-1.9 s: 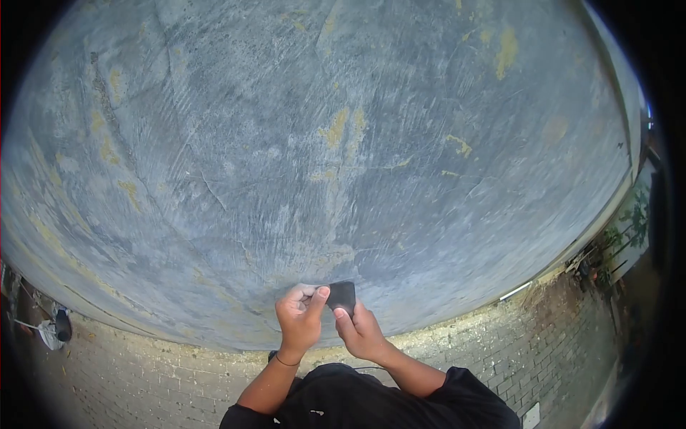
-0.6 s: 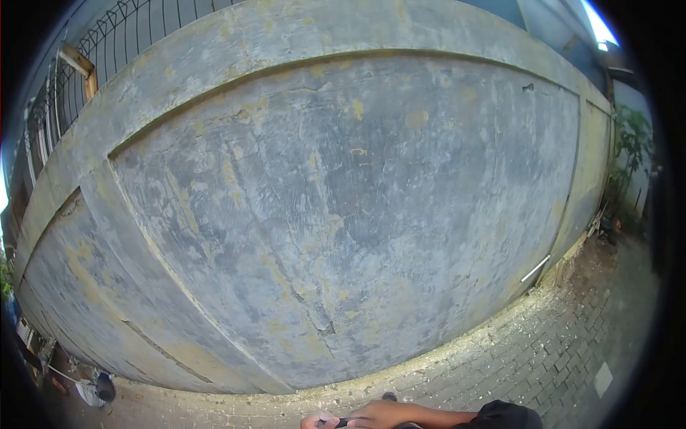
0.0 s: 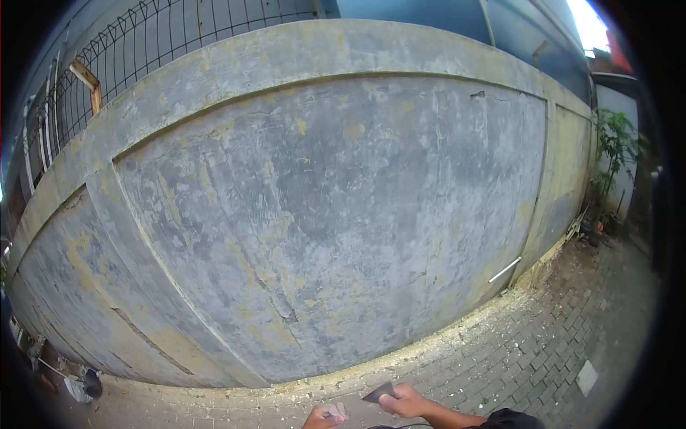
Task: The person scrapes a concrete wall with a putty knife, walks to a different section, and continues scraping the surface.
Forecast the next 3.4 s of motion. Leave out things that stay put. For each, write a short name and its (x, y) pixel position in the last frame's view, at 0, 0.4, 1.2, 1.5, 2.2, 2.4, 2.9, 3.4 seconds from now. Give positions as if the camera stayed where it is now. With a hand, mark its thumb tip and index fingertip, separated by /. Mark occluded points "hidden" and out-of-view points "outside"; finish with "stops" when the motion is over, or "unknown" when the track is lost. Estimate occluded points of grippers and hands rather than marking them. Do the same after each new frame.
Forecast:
putty knife with wooden handle: (386, 395) (505, 356) (457, 371) (406, 358) (384, 265) (383, 229) (393, 208) (446, 196)
left hand: (331, 411)/(332, 409) (456, 385)/(456, 374) (448, 362)/(447, 359) (392, 349)/(392, 348) (330, 314)/(328, 313) (337, 347)/(337, 349) (323, 380)/(324, 383) (330, 364)/(329, 367)
right hand: (383, 399)/(377, 405) (505, 355)/(499, 362) (461, 372)/(460, 377) (413, 359)/(414, 361) (389, 271)/(396, 275) (390, 231)/(397, 235) (394, 228)/(393, 211) (443, 205)/(438, 199)

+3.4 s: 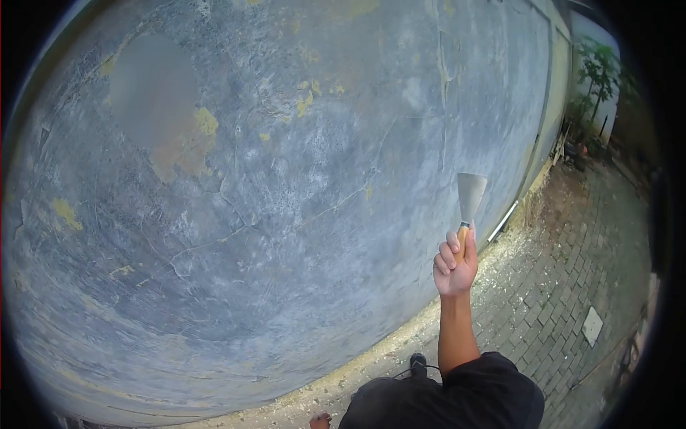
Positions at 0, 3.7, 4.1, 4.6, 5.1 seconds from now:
putty knife with wooden handle: (467, 212) (316, 363) (367, 243) (461, 214) (333, 347)
left hand: (324, 413)/(325, 414) (330, 421)/(331, 427) (339, 424)/outside (331, 420)/(333, 424) (307, 349)/(327, 336)
right hand: (463, 235)/(450, 218) (359, 357)/(325, 337) (373, 289)/(382, 252) (450, 258)/(439, 218) (361, 364)/(342, 327)

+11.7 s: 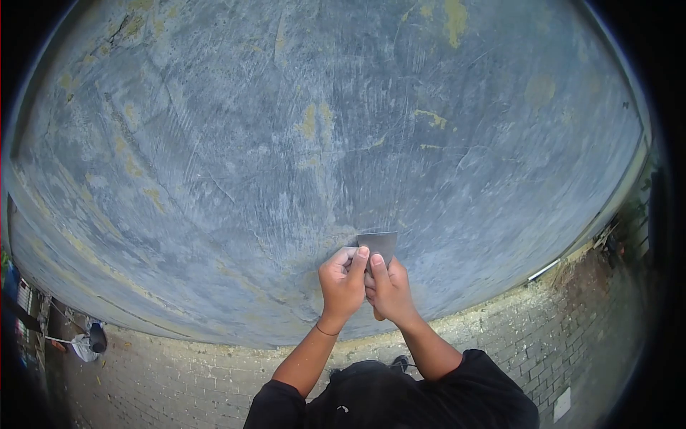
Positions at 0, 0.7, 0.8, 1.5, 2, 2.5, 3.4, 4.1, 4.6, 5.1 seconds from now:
putty knife with wooden handle: (376, 258) (377, 259) (378, 259) (377, 257) (349, 337) (307, 372) (402, 411) (412, 420) outside outside
left hand: (365, 250)/(369, 259) (365, 252)/(370, 259) (364, 252)/(370, 260) (365, 248)/(369, 257) (333, 340)/(331, 343) (297, 363)/(303, 360) (363, 411)/(365, 405) outside outside outside

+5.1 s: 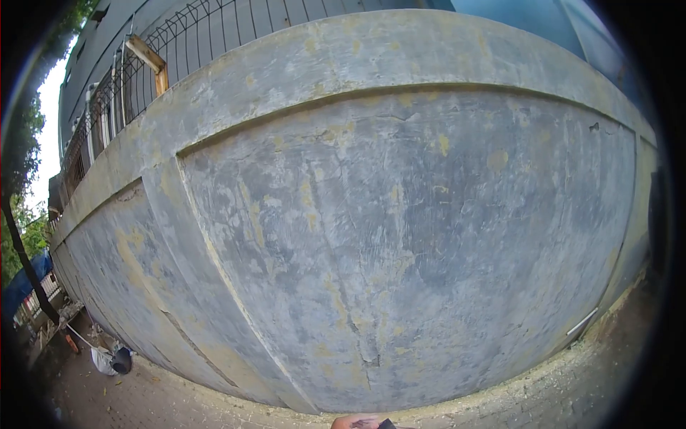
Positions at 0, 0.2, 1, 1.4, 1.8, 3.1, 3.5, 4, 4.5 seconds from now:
putty knife with wooden handle: (388, 425) (337, 427) (361, 398) (396, 351) (368, 297) (323, 250) (323, 248) (302, 342) (263, 425)
left hand: (372, 426)/(374, 420) (322, 421)/(326, 417) (338, 395)/(339, 394) (384, 357)/(386, 355) (362, 297)/(360, 301) (315, 240)/(319, 248) (313, 240)/(318, 250) (287, 333)/(292, 337) (244, 419)/(262, 416)
right hand: outside/(379, 427) outside (361, 404)/(357, 399) (397, 356)/(396, 351) (371, 303)/(374, 278) (323, 255)/(339, 238) (320, 253)/(337, 236) (307, 347)/(308, 345) outside

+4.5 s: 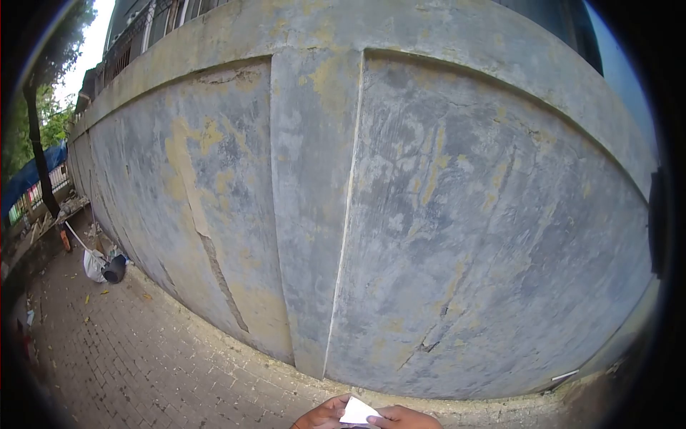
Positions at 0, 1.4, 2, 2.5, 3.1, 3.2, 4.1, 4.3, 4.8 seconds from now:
putty knife with wooden handle: (366, 415) outside (120, 378) (107, 313) (99, 315) (99, 319) outside outside (129, 365)
left hand: (343, 410)/(359, 402) outside (109, 364)/(117, 368) (103, 304)/(112, 309) (96, 304)/(104, 310) (95, 309)/(101, 314) (160, 402)/(163, 404) (125, 403)/(124, 404) (93, 406)/(93, 410)
right hand: (377, 421)/(370, 420) outside (116, 375)/(124, 382) (104, 310)/(108, 319) (95, 314)/(100, 321) (95, 319)/(100, 327) outside outside (127, 368)/(132, 368)

